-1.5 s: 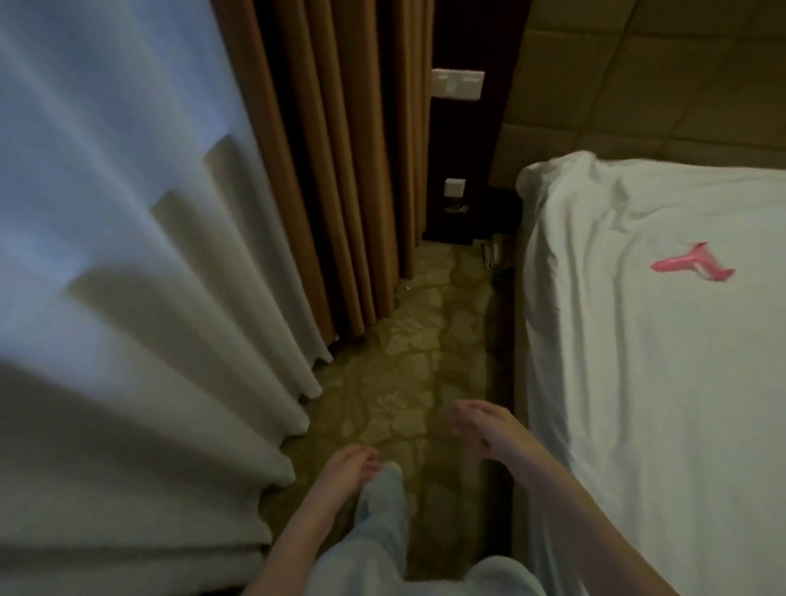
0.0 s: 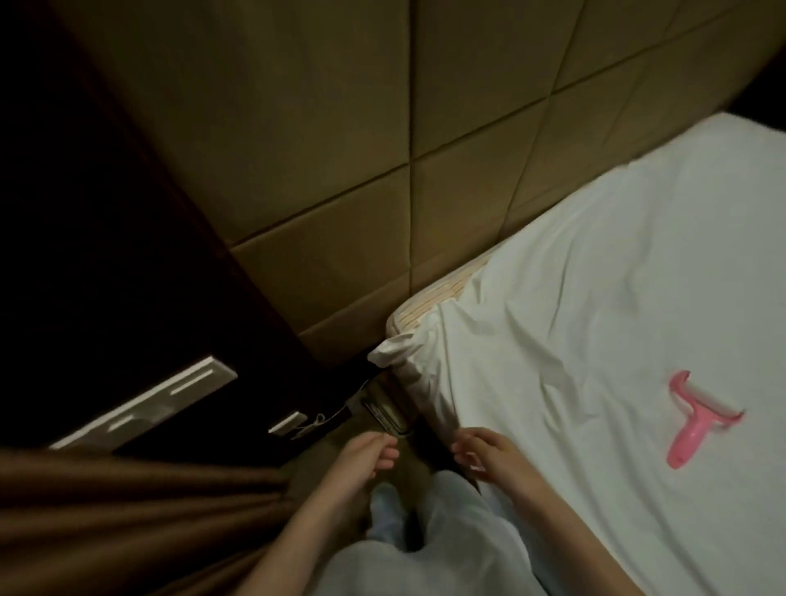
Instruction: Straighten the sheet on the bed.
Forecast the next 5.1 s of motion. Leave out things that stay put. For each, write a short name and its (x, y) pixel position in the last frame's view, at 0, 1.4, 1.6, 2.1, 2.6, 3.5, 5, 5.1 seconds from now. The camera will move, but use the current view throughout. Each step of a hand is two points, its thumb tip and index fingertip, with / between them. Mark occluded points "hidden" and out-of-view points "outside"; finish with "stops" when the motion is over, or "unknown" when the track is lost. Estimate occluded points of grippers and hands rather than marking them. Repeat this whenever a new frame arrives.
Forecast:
white bed sheet: (626, 332) (538, 276) (527, 266) (541, 296) (549, 272) (594, 242) (627, 227) (644, 204)
left hand: (384, 435)/(398, 442) (426, 311)/(421, 311) (405, 286)/(391, 293) (426, 335)/(423, 340) (469, 277)/(467, 256) (530, 242)/(525, 223) (576, 228)/(551, 220) (576, 228)/(550, 219)
right hand: (460, 441)/(448, 440) (439, 267)/(430, 278) (432, 263)/(426, 262) (427, 266)/(420, 277) (491, 255)/(494, 245) (536, 217)/(539, 215) (602, 179)/(598, 183) (604, 179)/(611, 178)

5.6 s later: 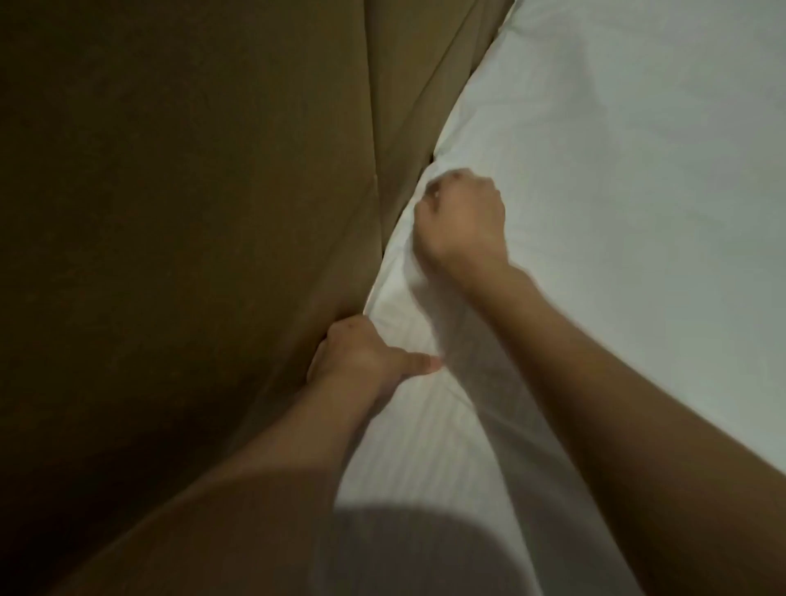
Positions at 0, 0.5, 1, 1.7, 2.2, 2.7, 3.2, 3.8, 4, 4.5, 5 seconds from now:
white bed sheet: (589, 258) (634, 403) (556, 534) outside outside outside outside outside outside outside outside
left hand: (442, 359)/(375, 333) (351, 477)/(319, 415) outside/(226, 557) outside outside outside outside outside outside outside outside
right hand: (434, 200)/(432, 192) (335, 393)/(339, 348) (256, 551)/(240, 521) outside outside outside outside unknown

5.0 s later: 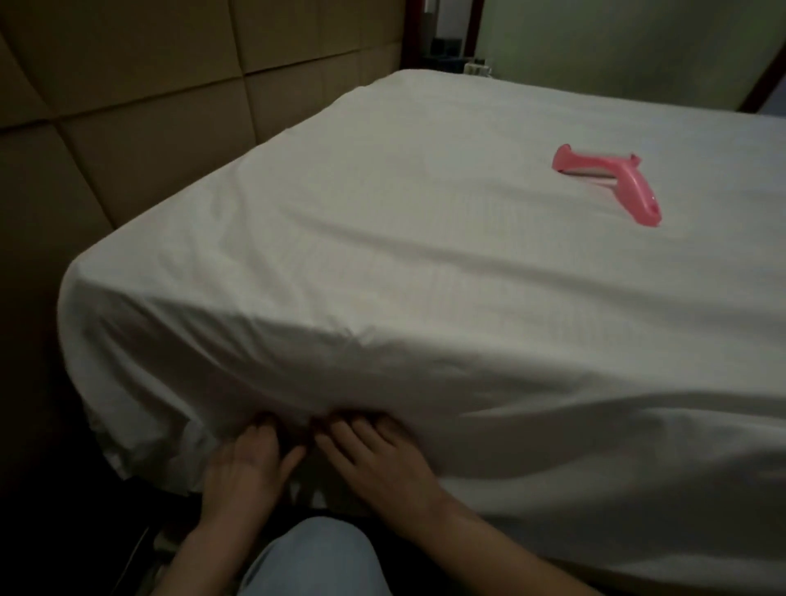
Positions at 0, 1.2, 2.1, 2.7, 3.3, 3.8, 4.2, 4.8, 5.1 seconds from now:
white bed sheet: (454, 270) (403, 287) (403, 294) (532, 310) outside outside outside outside outside
left hand: (307, 436)/(268, 452) (209, 514)/(208, 461) (193, 458)/(195, 420) (374, 508)/(413, 482) outside outside outside (645, 566)/(704, 551) outside/(694, 595)
right hand: (342, 454)/(321, 429) (316, 476)/(293, 447) (373, 545)/(365, 474) (504, 566)/(492, 516) outside outside outside outside outside

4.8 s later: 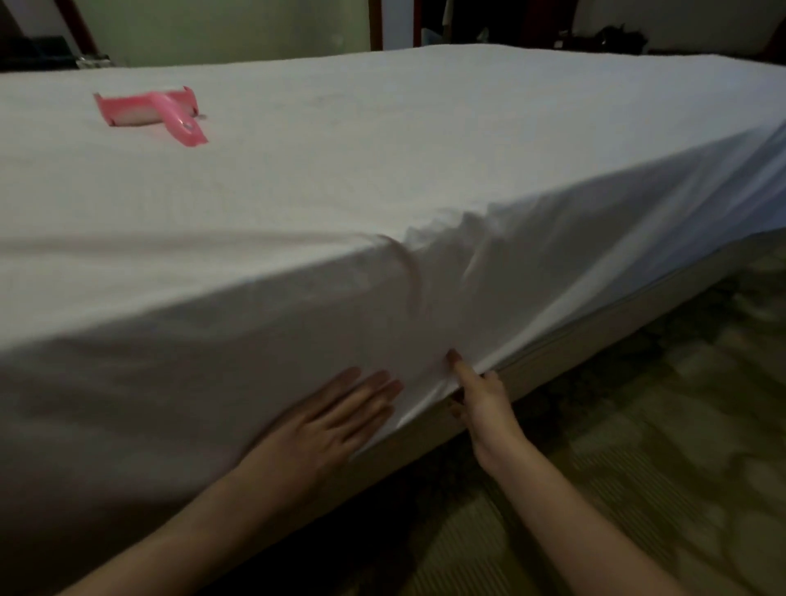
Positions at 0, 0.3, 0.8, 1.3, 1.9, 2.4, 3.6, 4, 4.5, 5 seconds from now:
white bed sheet: (381, 209) (388, 219) (400, 221) (386, 224) (407, 219) (487, 137) (569, 131) (553, 139) (538, 146) (559, 145)
left hand: (339, 448)/(379, 398) (360, 480)/(400, 436) (388, 479)/(424, 425) (386, 471)/(401, 425) (474, 401)/(481, 382) (566, 199)/(576, 162) (665, 166)/(683, 142) (687, 161)/(708, 144) (685, 150)/(699, 148) (692, 169)/(711, 152)
right hand: (450, 351)/(457, 355) (471, 371)/(462, 375) (446, 369)/(446, 377) (458, 394)/(460, 412) (472, 402)/(456, 375) (540, 349)/(531, 335) (577, 323)/(570, 312) (577, 314)/(583, 311) (573, 333)/(570, 336) (576, 316)/(582, 323)

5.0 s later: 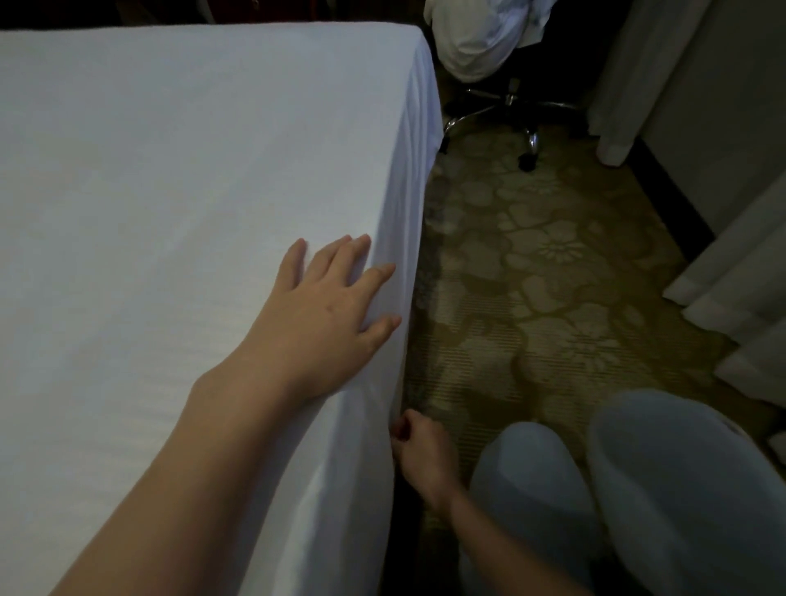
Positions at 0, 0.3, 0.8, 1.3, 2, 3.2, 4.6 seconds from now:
white bed sheet: (209, 246) (198, 243) (193, 232) (188, 218) (191, 217) (198, 203) (253, 161)
left hand: (406, 303)/(397, 246) (396, 315)/(396, 245) (389, 307)/(378, 265) (389, 310)/(380, 268) (387, 312)/(378, 267) (391, 297)/(385, 241) (424, 177)/(410, 169)
right hand: (382, 429)/(396, 441) (388, 414)/(389, 410) (402, 338)/(397, 347) (397, 338)/(401, 348) (403, 331)/(394, 333) (402, 337)/(405, 340) (406, 263)/(406, 271)

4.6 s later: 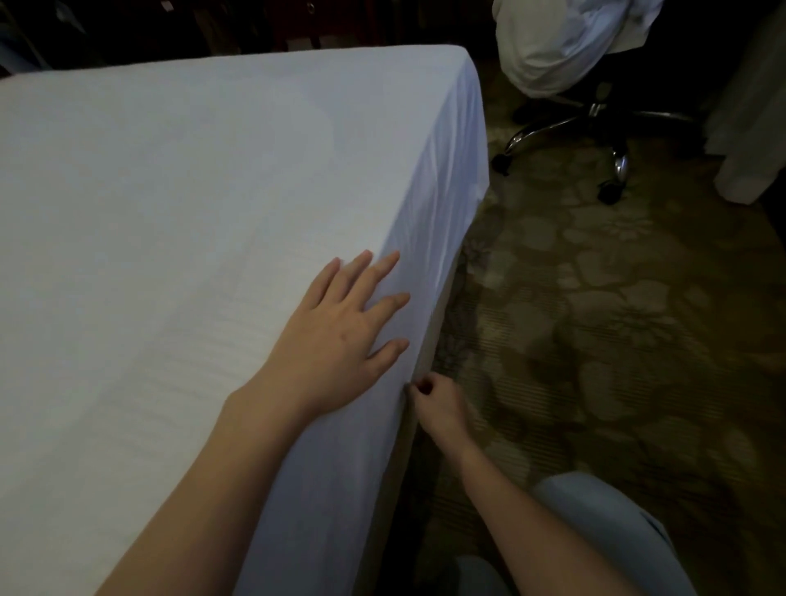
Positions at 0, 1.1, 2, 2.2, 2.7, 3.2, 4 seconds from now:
white bed sheet: (221, 258) (283, 189) (326, 167) (326, 160) (325, 164) (321, 161) (329, 150)
left hand: (402, 339)/(395, 304) (450, 192)/(443, 153) (467, 142)/(459, 111) (472, 143)/(461, 118) (464, 153)/(451, 137) (469, 142)/(459, 115) (471, 116)/(467, 93)
right hand: (406, 382)/(407, 389) (424, 305)/(427, 315) (455, 250)/(460, 264) (443, 241)/(446, 258) (438, 241)/(456, 244) (437, 232)/(454, 230) (456, 207)/(453, 203)

